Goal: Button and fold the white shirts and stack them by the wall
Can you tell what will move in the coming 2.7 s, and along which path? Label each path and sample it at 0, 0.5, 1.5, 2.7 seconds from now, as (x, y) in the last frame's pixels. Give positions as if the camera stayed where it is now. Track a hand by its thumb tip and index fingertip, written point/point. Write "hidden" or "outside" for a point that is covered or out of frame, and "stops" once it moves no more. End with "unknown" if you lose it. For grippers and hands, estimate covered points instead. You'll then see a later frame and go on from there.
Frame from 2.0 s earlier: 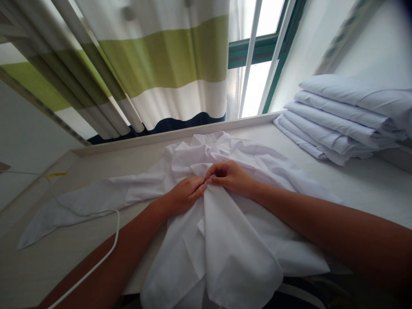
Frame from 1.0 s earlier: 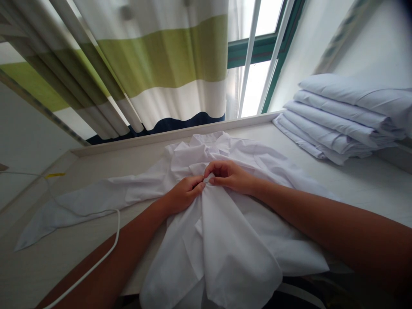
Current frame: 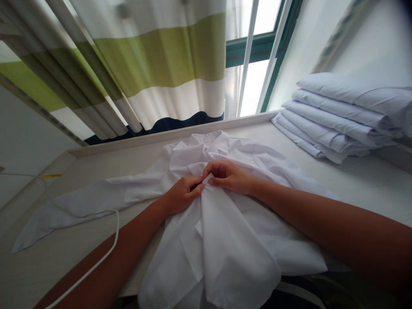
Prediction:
left hand: (206, 185)/(209, 190) (206, 185)/(208, 190) (207, 186)/(205, 194) (211, 194)/(208, 200)
right hand: (207, 183)/(206, 179) (207, 183)/(206, 179) (208, 184)/(206, 181) (209, 200)/(206, 191)

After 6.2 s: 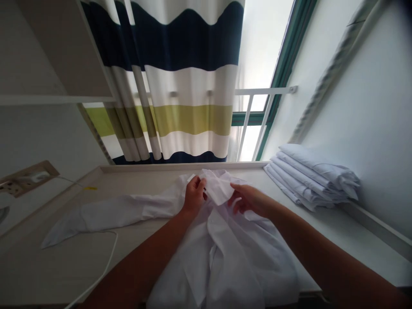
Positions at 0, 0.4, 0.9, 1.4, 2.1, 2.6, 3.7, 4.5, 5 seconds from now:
left hand: (207, 179)/(203, 188) (213, 190)/(212, 195) (216, 192)/(218, 196) (220, 193)/(217, 198) (219, 193)/(217, 195) stops
right hand: (228, 183)/(227, 197) (213, 194)/(210, 185) (219, 194)/(217, 188) (225, 187)/(225, 185) (222, 194)/(218, 193) (220, 192)/(217, 190) stops

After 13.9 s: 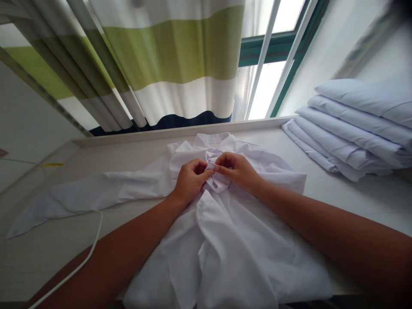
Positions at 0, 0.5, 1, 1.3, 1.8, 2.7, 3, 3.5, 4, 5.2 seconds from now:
right hand: (212, 167)/(217, 168) (214, 168)/(216, 168) (216, 168)/(215, 169) (216, 169)/(215, 169) (217, 170)/(215, 170) (216, 171)/(215, 171) (217, 172)/(215, 171) (219, 172)/(217, 173) (220, 171)/(217, 170) (215, 168)/(218, 166)

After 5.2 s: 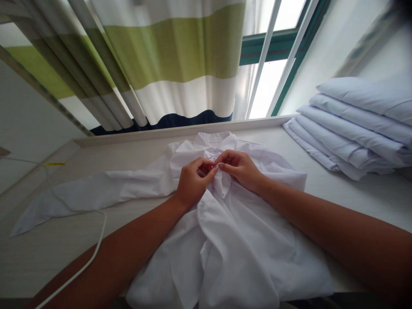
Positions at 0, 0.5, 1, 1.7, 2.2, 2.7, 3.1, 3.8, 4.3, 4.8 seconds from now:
white long-sleeved button-up shirt: (218, 207) (218, 207) (216, 211) (213, 206) (209, 206) (218, 212) (216, 201) (211, 203) stops
left hand: (219, 169)/(215, 167) (216, 170)/(216, 170) (212, 171)/(215, 169) (155, 166)/(162, 164) (63, 200)/(62, 201) (161, 151)/(165, 148) (192, 157)/(188, 158) (202, 165)/(201, 168) (200, 162)/(198, 154) (200, 167)/(201, 154)
right hand: (216, 167)/(219, 165) (216, 171)/(219, 168) (213, 173)/(216, 168) (216, 166)/(218, 171) (216, 169)/(218, 173) (227, 159)/(218, 148) (216, 167)/(212, 167) (216, 176)/(204, 179) (225, 159)/(217, 145) (221, 163)/(216, 144)

